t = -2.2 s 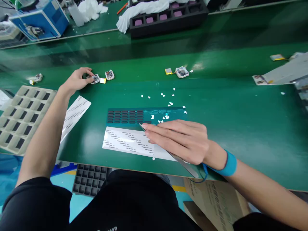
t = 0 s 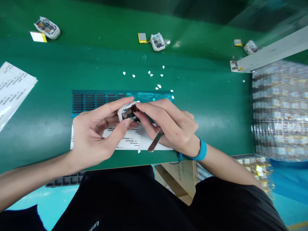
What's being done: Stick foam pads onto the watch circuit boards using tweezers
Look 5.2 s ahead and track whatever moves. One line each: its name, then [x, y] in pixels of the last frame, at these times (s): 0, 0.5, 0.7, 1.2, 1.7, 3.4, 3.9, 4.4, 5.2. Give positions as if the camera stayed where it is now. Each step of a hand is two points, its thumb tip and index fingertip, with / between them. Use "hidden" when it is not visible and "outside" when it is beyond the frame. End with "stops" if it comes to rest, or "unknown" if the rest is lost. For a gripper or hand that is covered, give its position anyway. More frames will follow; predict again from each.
metal tweezers: [156, 140] [161, 132] [167, 114] [167, 108] [161, 131] [152, 116] [195, 99] [161, 91] [164, 83]
white watch case with circuit board and battery: [128, 112] [120, 115] [120, 116] [121, 116] [125, 122] [126, 124] [123, 135] [120, 137] [119, 137]
white printed adhesive pad sheet: [123, 137] [123, 137] [123, 137] [123, 137] [123, 137] [123, 137] [127, 135] [122, 127] [123, 125]
left hand: [131, 120]/[139, 101] [131, 113]/[133, 107] [130, 112]/[131, 108] [128, 115]/[132, 108] [132, 120]/[137, 119] [131, 125]/[129, 122] [112, 143]/[132, 148] [108, 138]/[129, 139] [118, 135]/[135, 137]
right hand: [138, 112]/[136, 107] [134, 116]/[133, 116] [134, 116]/[134, 116] [135, 115]/[138, 117] [140, 113]/[133, 114] [129, 120]/[134, 119] [196, 69]/[158, 103] [144, 89]/[144, 109] [151, 79]/[151, 95]

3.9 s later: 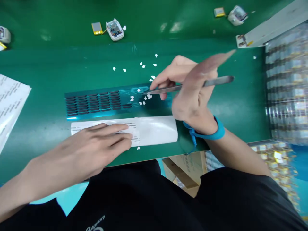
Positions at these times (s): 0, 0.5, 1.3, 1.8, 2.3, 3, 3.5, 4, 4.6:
metal tweezers: [188, 87] [152, 83] [154, 74] [156, 85] [153, 86] [157, 88] [156, 83] [156, 91] [165, 103]
white watch case with circuit board and battery: [120, 133] [118, 135] [115, 136] [121, 124] [124, 125] [124, 128] [117, 114] [123, 115] [67, 69]
white printed adhesive pad sheet: [125, 133] [119, 125] stops
left hand: [109, 142]/[130, 145] [106, 138]/[128, 136] [114, 133]/[132, 134] [130, 128]/[142, 116] [132, 131]/[141, 119] [127, 124]/[141, 122] [116, 111]/[122, 111] [118, 114]/[130, 113] [93, 85]/[86, 76]
right hand: [182, 51]/[152, 96] [132, 84]/[139, 104] [138, 71]/[144, 88] [131, 92]/[137, 108] [129, 92]/[136, 109] [132, 96]/[133, 111] [134, 97]/[140, 106] [136, 102]/[135, 109] [140, 96]/[130, 95]

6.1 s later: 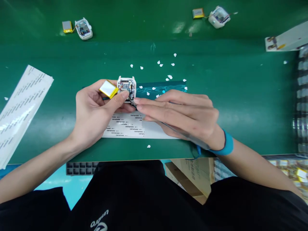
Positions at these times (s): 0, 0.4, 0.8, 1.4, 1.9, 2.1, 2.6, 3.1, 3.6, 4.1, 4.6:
metal tweezers: [169, 126] [171, 120] [159, 108] [165, 98] [170, 99] [168, 101] [173, 108] [170, 116] [164, 111] [165, 112] [156, 119]
white watch case with circuit board and battery: hidden hidden [22, 7] outside outside outside outside outside outside outside hidden
white watch case with circuit board and battery: [84, 29] [84, 29] [84, 29] [84, 29] [84, 29] [88, 35] [98, 48] [145, 107] [134, 105] [140, 113] [135, 108]
white printed adhesive pad sheet: [136, 126] [136, 126] [136, 126] [136, 117] [133, 105] stops
blue sheet of black foam pads: [139, 96] [139, 96] [139, 96] [135, 91] [133, 80] [138, 79] stops
left hand: [131, 93]/[126, 91] [136, 95]/[127, 87] [43, 13]/[36, 2] [125, 121]/[131, 101] [131, 111]/[136, 88] [86, 45]/[82, 15] [103, 39]/[89, 38] [148, 105]/[147, 92] [139, 104]/[144, 96] [145, 112]/[148, 108] [142, 108]/[137, 106]
right hand: [144, 116]/[133, 119] [148, 111]/[135, 110] [147, 102]/[138, 94] [154, 92]/[139, 82] [154, 94]/[144, 82] [154, 95]/[143, 86] [162, 95]/[146, 89] [149, 103]/[151, 102] [163, 98]/[147, 101] [164, 91]/[152, 89] [166, 97]/[147, 100]

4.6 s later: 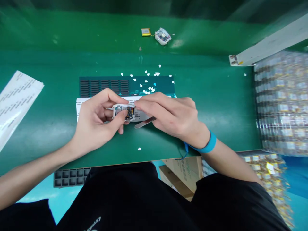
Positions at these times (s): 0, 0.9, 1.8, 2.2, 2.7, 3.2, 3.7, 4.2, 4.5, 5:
metal tweezers: [145, 123] [152, 108] [170, 82] [158, 88] [171, 74] [170, 84] [169, 88] [158, 85] [158, 85] [172, 86]
white watch case with circuit board and battery: [124, 112] [130, 118] [126, 109] [127, 109] [126, 105] [136, 113] [133, 114] [125, 103] [127, 105] [138, 122]
left hand: [132, 113]/[127, 110] [131, 116]/[126, 119] [126, 110]/[131, 107] [127, 107]/[132, 105] [130, 103]/[129, 98] [141, 124]/[148, 105] [139, 117]/[144, 106] [125, 101]/[133, 99] [127, 103]/[134, 101] [131, 111]/[142, 111]
right hand: [153, 103]/[136, 105] [133, 110]/[134, 113] [163, 62]/[150, 96] [143, 84]/[144, 100] [162, 70]/[157, 80] [149, 89]/[146, 100] [143, 95]/[142, 104] [142, 92]/[142, 100] [142, 93]/[140, 100] [156, 82]/[143, 82]

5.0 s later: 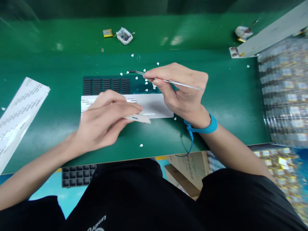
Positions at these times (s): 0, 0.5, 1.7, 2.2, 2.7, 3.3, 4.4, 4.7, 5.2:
metal tweezers: [168, 81] [155, 127] [159, 122] [162, 110] [163, 70] [158, 81] [150, 121] [150, 128] [148, 128]
white watch case with circuit board and battery: [138, 118] [110, 86] [114, 90] [117, 90] [131, 107] [47, 41] stops
white watch case with circuit board and battery: [124, 36] [124, 36] [124, 36] [124, 36] [124, 36] [100, 37] [130, 105] [130, 105] [127, 109]
left hand: [131, 108]/[142, 108] [114, 90]/[104, 93] [124, 94]/[116, 84] [126, 96]/[119, 86] [130, 106]/[128, 110] [99, 40]/[92, 33] [131, 103]/[138, 91] [131, 104]/[139, 94] [131, 103]/[137, 100]
right hand: [153, 79]/[141, 79] [137, 117]/[127, 117] [137, 114]/[128, 112] [139, 106]/[129, 106] [145, 79]/[147, 87] [144, 86]/[141, 95] [136, 104]/[136, 101] [141, 105]/[134, 106] [143, 105]/[134, 111]

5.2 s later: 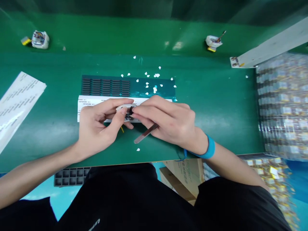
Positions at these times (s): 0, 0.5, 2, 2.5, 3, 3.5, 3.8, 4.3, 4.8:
metal tweezers: [146, 133] [147, 116] [151, 121] [179, 90] [160, 95] [174, 74] [169, 87] [166, 88] [166, 88]
white watch case with circuit board and battery: [126, 112] [126, 115] [127, 119] [127, 113] [127, 112] [126, 112] [134, 116] [136, 119] [134, 121]
left hand: [131, 106]/[137, 104] [132, 107]/[136, 110] [130, 120]/[126, 123] [133, 110]/[129, 110] [132, 109]/[127, 110] [133, 108]/[131, 106] [136, 125]/[144, 112] [137, 130]/[146, 113] [136, 122]/[147, 116]
right hand: [143, 109]/[133, 115] [140, 105]/[134, 108] [129, 119]/[133, 115] [168, 68]/[148, 106] [138, 104]/[144, 111] [153, 77]/[157, 87] [134, 103]/[147, 107] [134, 104]/[146, 108] [133, 104]/[142, 110]

